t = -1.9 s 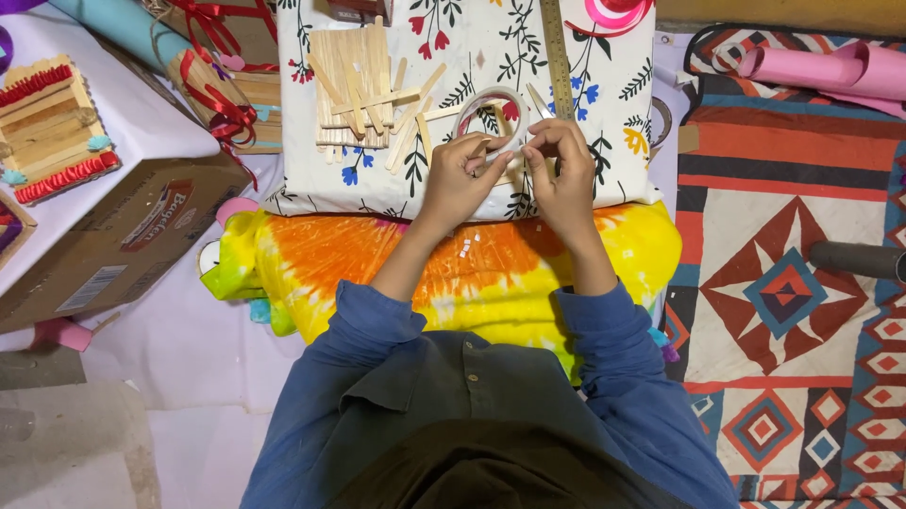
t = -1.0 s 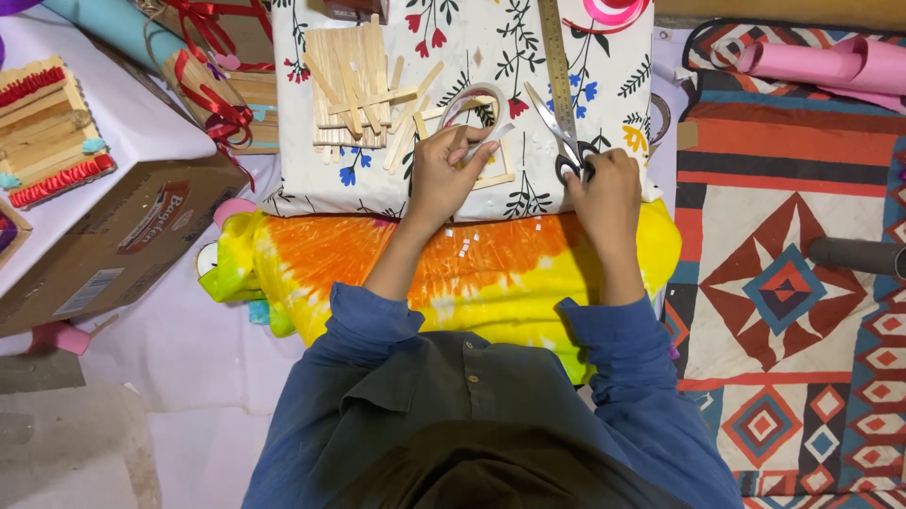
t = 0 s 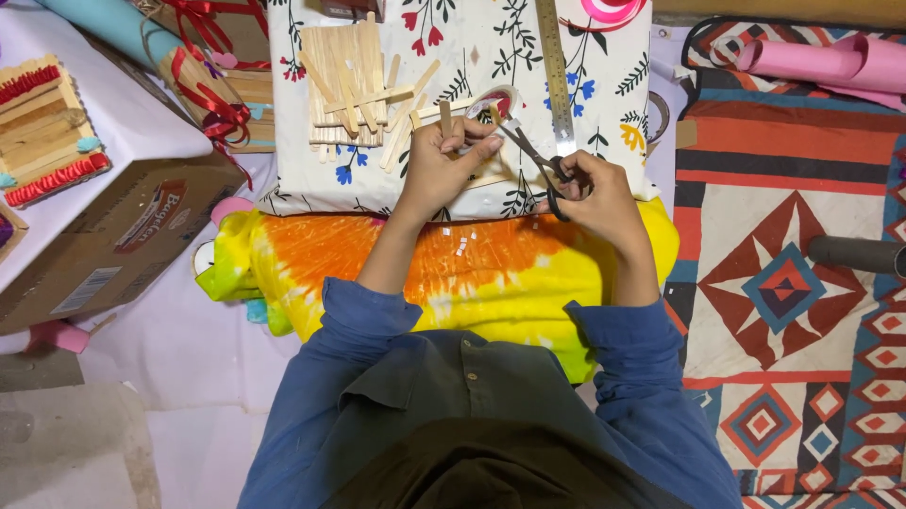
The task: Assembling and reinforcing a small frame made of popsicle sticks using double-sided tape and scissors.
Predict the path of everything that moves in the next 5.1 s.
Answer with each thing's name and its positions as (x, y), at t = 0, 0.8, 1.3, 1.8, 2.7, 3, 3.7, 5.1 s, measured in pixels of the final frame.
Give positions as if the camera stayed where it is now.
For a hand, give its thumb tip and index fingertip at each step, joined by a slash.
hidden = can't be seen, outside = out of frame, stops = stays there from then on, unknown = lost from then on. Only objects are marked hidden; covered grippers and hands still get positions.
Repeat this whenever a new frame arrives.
roll of white double-sided tape: (488, 112) (496, 116) (496, 113) (486, 104) (458, 62) stops
black-handled scissors: (538, 160) (540, 156) (540, 154) (543, 144) (557, 149) (554, 155) (570, 142) (550, 122)
single wooden popsicle stick: (446, 120) (457, 124) (460, 123) (471, 113) (486, 81) (487, 88) (441, 106) (464, 168)
left hand: (495, 142)/(449, 161) (502, 150)/(454, 165) (504, 146)/(457, 163) (509, 140)/(487, 147) (513, 120)/(508, 112) (508, 130)/(489, 135) (494, 130)/(453, 147) (495, 184)/(469, 199)
right hand: (548, 202)/(560, 180) (546, 197)/(561, 182) (554, 192)/(563, 181) (563, 176)/(569, 163) (569, 179)/(583, 159) (566, 182)/(579, 160) (580, 173)/(594, 167) (521, 194)/(526, 186)

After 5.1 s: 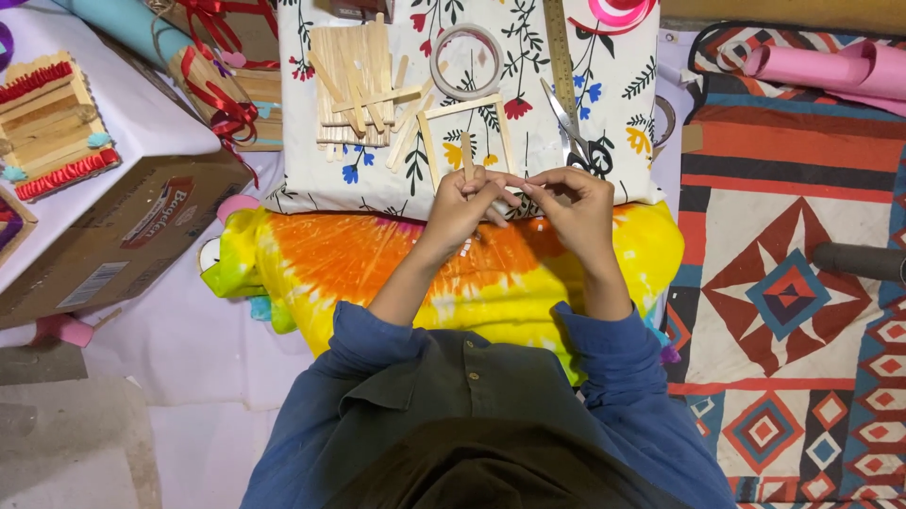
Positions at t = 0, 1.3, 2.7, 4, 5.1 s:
single wooden popsicle stick: (469, 164) (481, 158) (521, 149) (525, 160) (494, 135)
left hand: (500, 181)/(473, 195) (460, 149)/(478, 153) (493, 159)/(497, 147) (492, 165)/(490, 156) (472, 90)/(473, 78)
right hand: (526, 191)/(531, 183) (538, 155)/(571, 134) (507, 150)/(510, 153) (497, 155)/(497, 157) (518, 148)/(523, 144)

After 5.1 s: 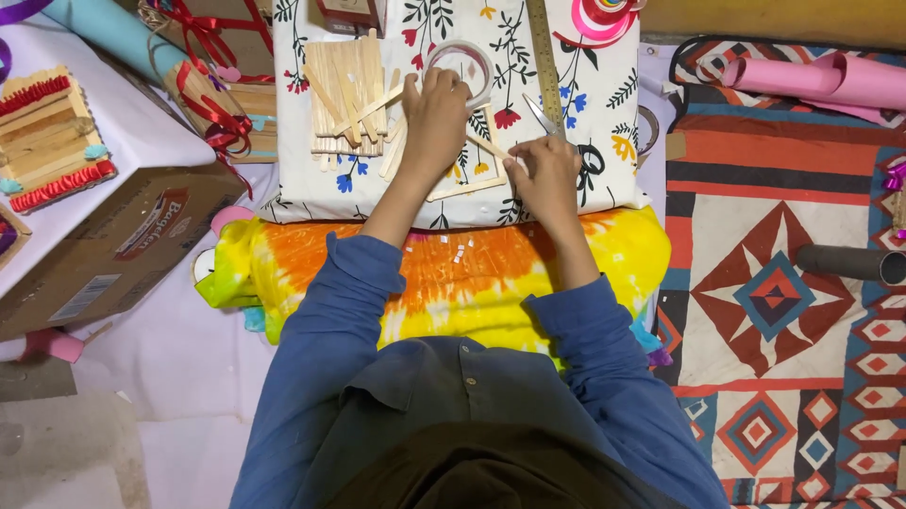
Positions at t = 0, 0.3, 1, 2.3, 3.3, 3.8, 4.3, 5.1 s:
roll of white double-sided tape: (459, 73) (475, 92) (470, 127) (471, 141) (475, 149) (473, 150) (450, 93) (458, 71)
black-handled scissors: (555, 134) (555, 134) (555, 134) (566, 146) (526, 173) (527, 171) (566, 140) (544, 169)
single wooden popsicle stick: (486, 144) (500, 172) stops
square popsicle stick frame: (460, 151) (473, 167) stops
left hand: (463, 107)/(465, 97) (478, 130)/(475, 127) (505, 164)/(487, 163) (481, 156)/(484, 138) (487, 167)/(491, 144) (487, 164)/(489, 141) (474, 118)/(472, 105) (492, 148)/(491, 145)
right hand: (508, 162)/(513, 158) (501, 135)/(510, 115) (516, 136)/(508, 131) (583, 177)/(598, 170) (544, 208)/(554, 185) (544, 204)/(557, 184) (581, 179)/(591, 160) (559, 190)/(568, 170)

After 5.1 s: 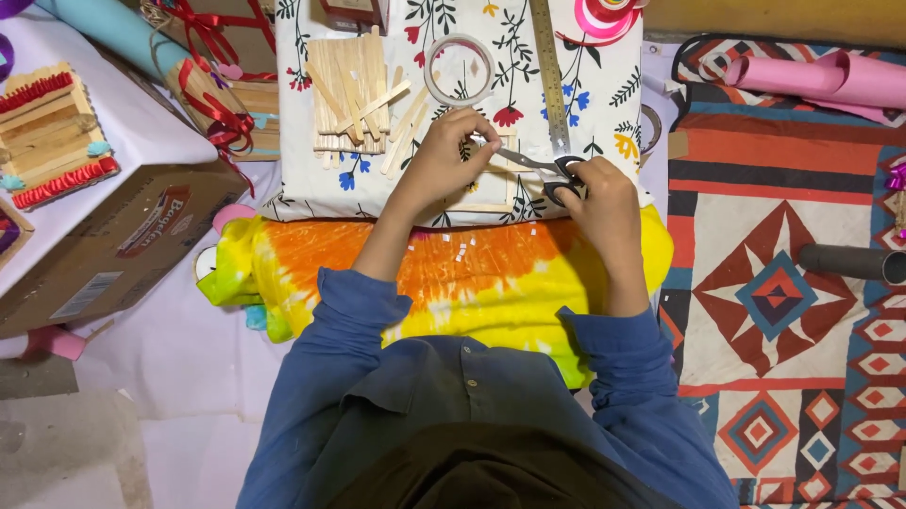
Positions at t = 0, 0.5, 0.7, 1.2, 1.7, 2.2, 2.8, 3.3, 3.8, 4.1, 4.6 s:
black-handled scissors: (546, 168) (562, 139) (562, 140) (526, 134) stops
single wooden popsicle stick: (504, 170) (504, 170) (504, 170) (517, 168) (528, 166) (482, 148) (454, 145) (483, 161) (499, 159) (497, 161) (493, 171)
left hand: (494, 148)/(492, 144) (497, 156)/(502, 155) (504, 167)/(506, 163) (514, 171)/(517, 164) (524, 163)/(519, 159) (484, 138)/(483, 135) (448, 142)/(439, 147) (460, 161)/(462, 163) (479, 170)/(488, 169) (485, 172)/(494, 170) (483, 167)/(490, 162)
right hand: (560, 190)/(569, 170) (580, 169)/(591, 159) (583, 168)/(584, 157) (527, 170)/(529, 167) (564, 161)/(564, 153) (504, 175)/(532, 128) (554, 142)/(572, 110) (553, 155)/(581, 119) (498, 162)/(502, 164) (497, 164)/(501, 165) (492, 163)/(495, 166)

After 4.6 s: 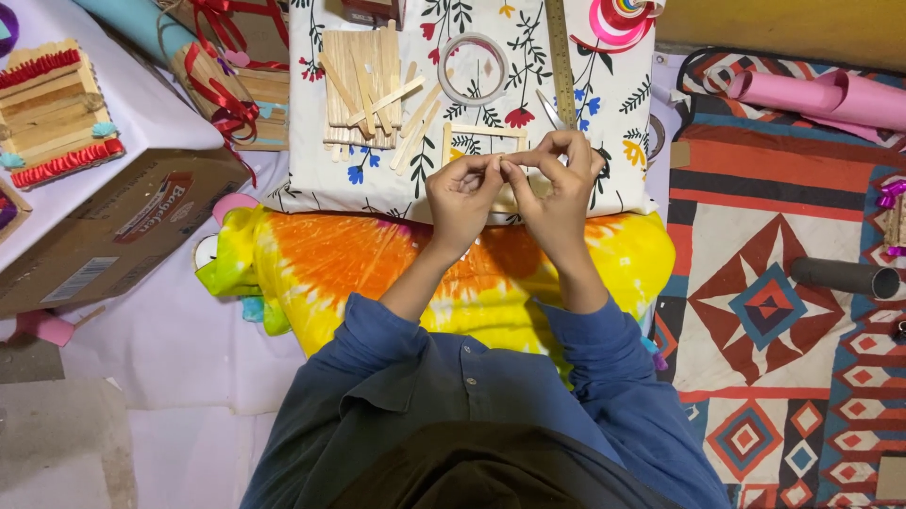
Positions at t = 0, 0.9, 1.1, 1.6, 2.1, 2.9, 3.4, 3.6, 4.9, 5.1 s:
single wooden popsicle stick: (529, 161) (504, 156) (499, 150) (492, 148) (500, 151) (483, 162) (476, 162) (467, 163) (469, 173) (468, 173)
left hand: (493, 163)/(499, 159) (474, 147)/(482, 151) (449, 138)/(462, 141) (447, 131)/(467, 130) (427, 146)/(432, 131) (473, 154)/(473, 156) (492, 170)/(491, 172) (485, 168)/(485, 172) (487, 181)/(487, 178) (485, 184)/(486, 179)
right hand: (503, 159)/(506, 162) (530, 158)/(519, 148) (543, 163)/(535, 151) (529, 161)/(530, 148) (535, 167)/(538, 153) (511, 189)/(514, 171) (512, 181)/(512, 167) (511, 181)/(514, 173) (517, 184)/(509, 188) (519, 185)/(510, 189)

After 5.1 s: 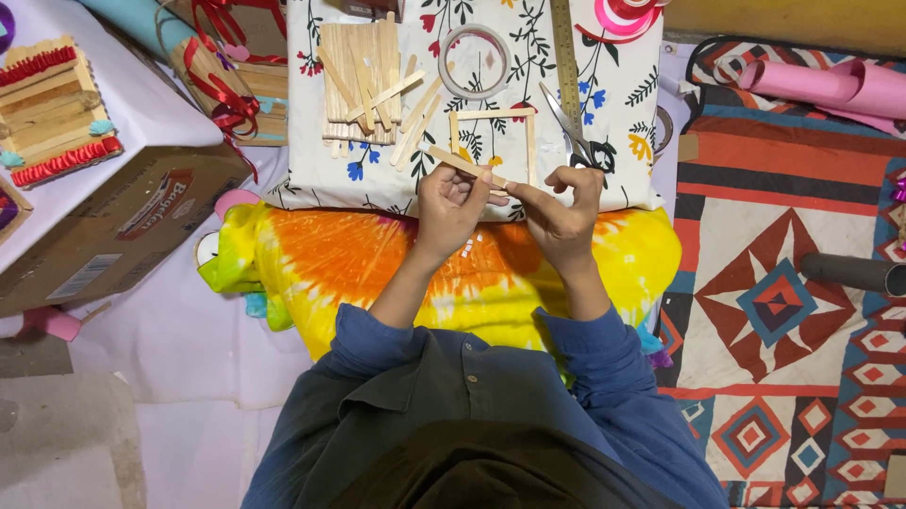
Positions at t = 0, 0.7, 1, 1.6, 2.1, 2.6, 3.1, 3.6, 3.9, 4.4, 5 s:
single wooden popsicle stick: (469, 168) (474, 172) (478, 177) (479, 175) (468, 167) (473, 165) (484, 150) (501, 144) (483, 151) (456, 136) (461, 141)
left hand: (485, 179)/(487, 174) (493, 184)/(492, 177) (498, 187)/(500, 177) (500, 187)/(502, 183) (480, 176)/(480, 178) (491, 176)/(489, 178) (481, 189)/(495, 177) (415, 167)/(468, 160) (490, 165)/(492, 163) (484, 162)/(483, 168) (485, 161)/(487, 169)
right hand: (521, 180)/(511, 185) (516, 186)/(518, 187) (520, 183)/(524, 191) (523, 183)/(528, 196) (545, 184)/(543, 198) (510, 191)/(513, 195) (548, 154)/(539, 148) (549, 149)/(551, 142) (512, 170)/(513, 163) (503, 173)/(502, 172) (513, 171)/(505, 169)

